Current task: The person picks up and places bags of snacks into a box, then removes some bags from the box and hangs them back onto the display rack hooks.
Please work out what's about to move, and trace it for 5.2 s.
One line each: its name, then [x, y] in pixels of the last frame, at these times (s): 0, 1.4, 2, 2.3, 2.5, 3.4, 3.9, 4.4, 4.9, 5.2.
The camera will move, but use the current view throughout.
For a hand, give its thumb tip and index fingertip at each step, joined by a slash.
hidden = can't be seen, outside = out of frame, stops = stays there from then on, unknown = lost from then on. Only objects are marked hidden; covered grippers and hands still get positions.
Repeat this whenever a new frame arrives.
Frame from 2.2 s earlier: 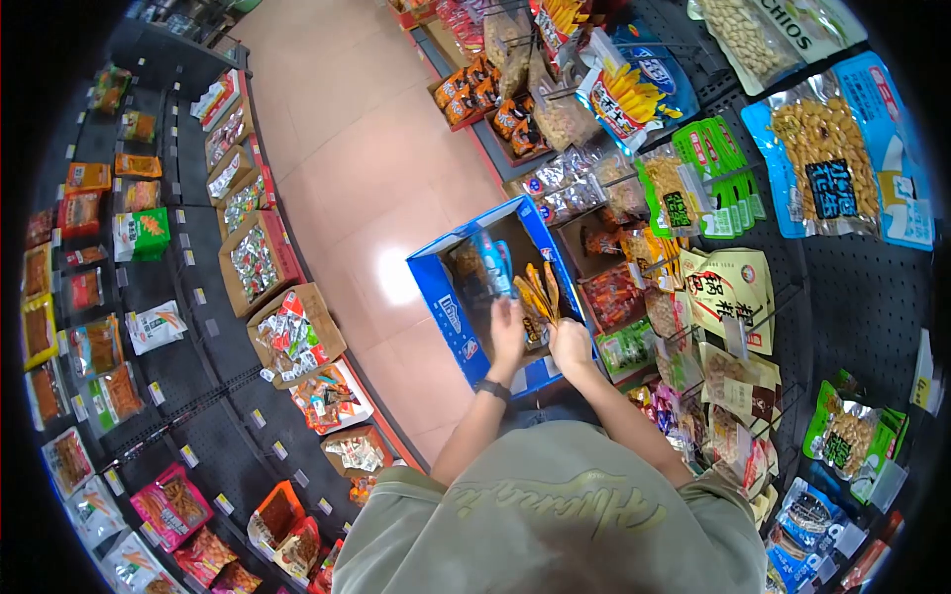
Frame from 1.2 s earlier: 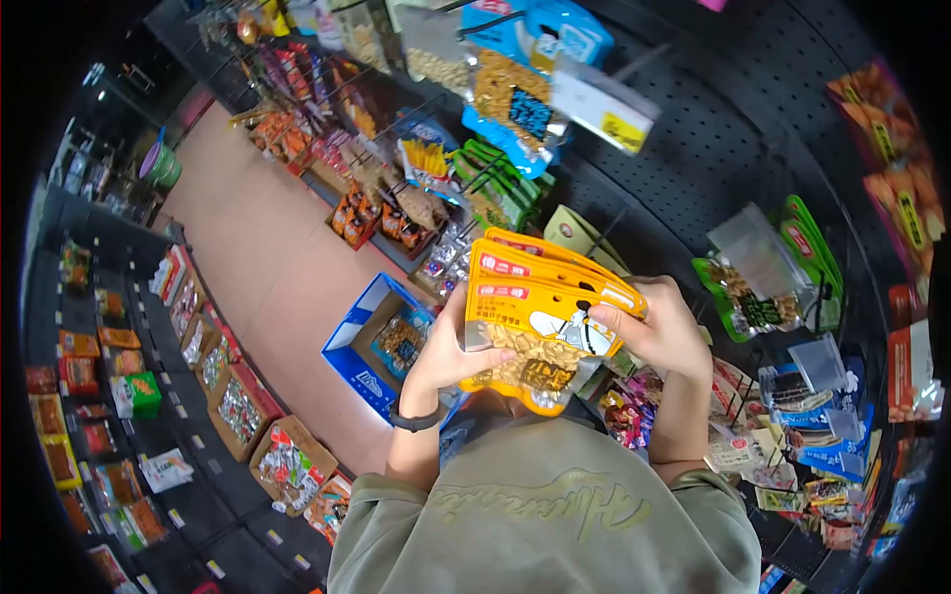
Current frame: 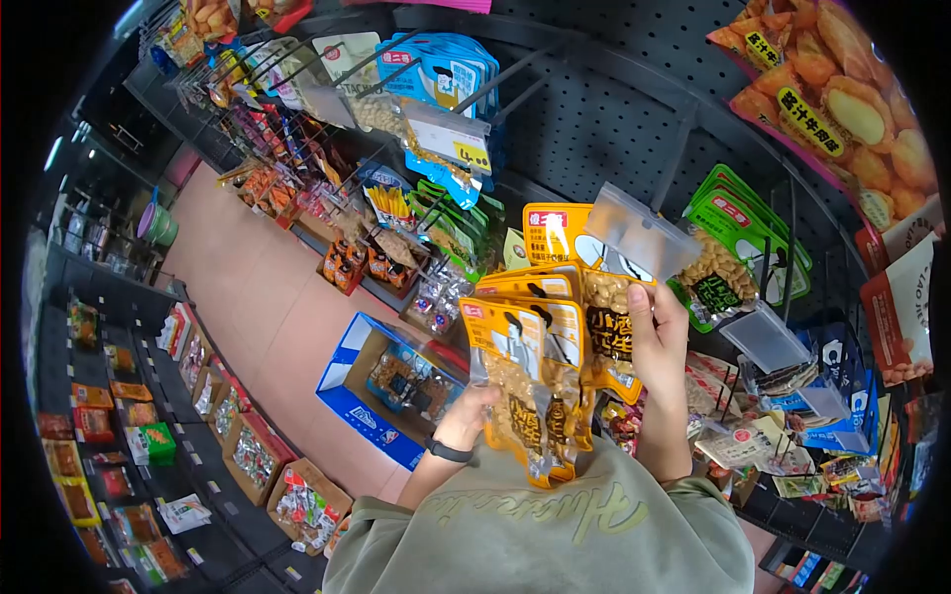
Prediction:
stack of yellow peanut bags: [523, 379] [457, 349] [470, 346] [484, 350] [503, 353] [487, 337] [434, 322] [437, 323] [443, 327] [447, 328]
yellow peanut bag: [594, 290] [645, 231] [675, 132] stops
yellow peanut bag: hidden hidden hidden [506, 240] [517, 239] [562, 236] [595, 295] [627, 275] [642, 220] [653, 200]
left hand: [494, 394]/[518, 357] [433, 384]/[440, 338] [447, 379]/[454, 332] [468, 381]/[466, 326] [485, 380]/[482, 325] [460, 360]/[473, 320] [406, 347]/[419, 315] [414, 347]/[426, 320] [418, 352]/[431, 324] [420, 355]/[433, 325]
right hand: [635, 287]/[625, 279] [682, 247]/[670, 241] [630, 276]/[689, 258] [547, 326]/[541, 296] [553, 328]/[540, 311] [580, 274]/[574, 260] [624, 315]/[632, 316] [644, 306]/[644, 301] [662, 247]/[656, 247] [650, 269]/[680, 257]

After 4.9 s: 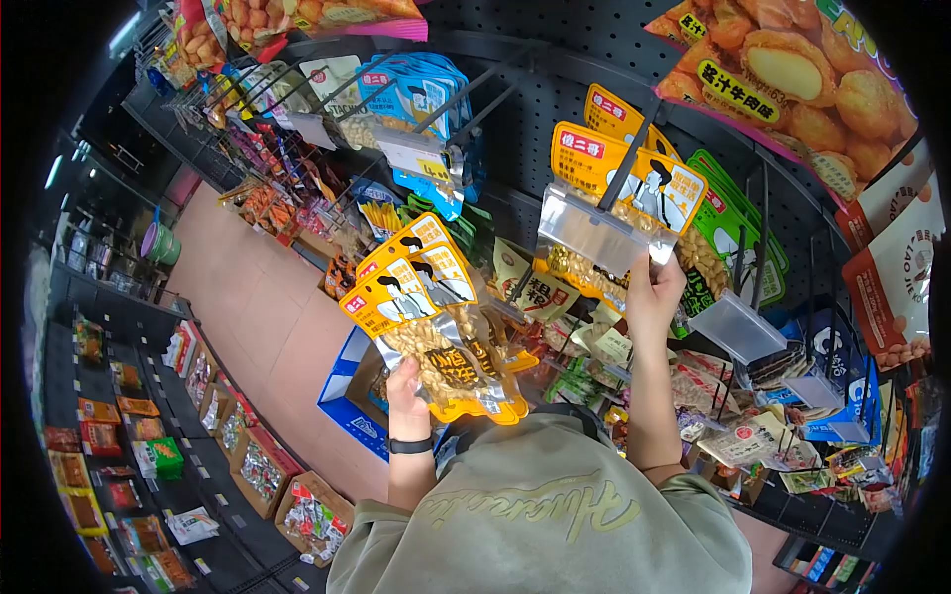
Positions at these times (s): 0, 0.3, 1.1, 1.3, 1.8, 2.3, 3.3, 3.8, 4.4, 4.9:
stack of yellow peanut bags: [431, 334] [434, 335] [463, 345] [476, 336] [450, 341] [433, 337] [436, 337] [437, 340] [448, 335] [461, 343]
yellow peanut bag: [612, 220] [621, 199] [614, 144] stops
yellow peanut bag: hidden hidden [474, 251] [496, 237] [528, 271] [584, 283] [604, 253] [615, 210] [619, 186] [619, 186]
left hand: [407, 359]/[420, 332] [408, 361]/[421, 333] [444, 370]/[453, 332] [455, 359]/[463, 328] [426, 363]/[440, 330] [412, 360]/[423, 328] [415, 359]/[427, 328] [413, 362]/[426, 330] [433, 359]/[435, 322] [442, 363]/[440, 329]
right hand: [636, 244]/[632, 246] [626, 268]/[656, 254] [519, 340]/[511, 325] [540, 323]/[539, 323] [577, 312]/[577, 318] [621, 329]/[615, 327] [634, 298]/[627, 305] [632, 265]/[633, 253] [513, 343]/[498, 342] [530, 339]/[531, 343]

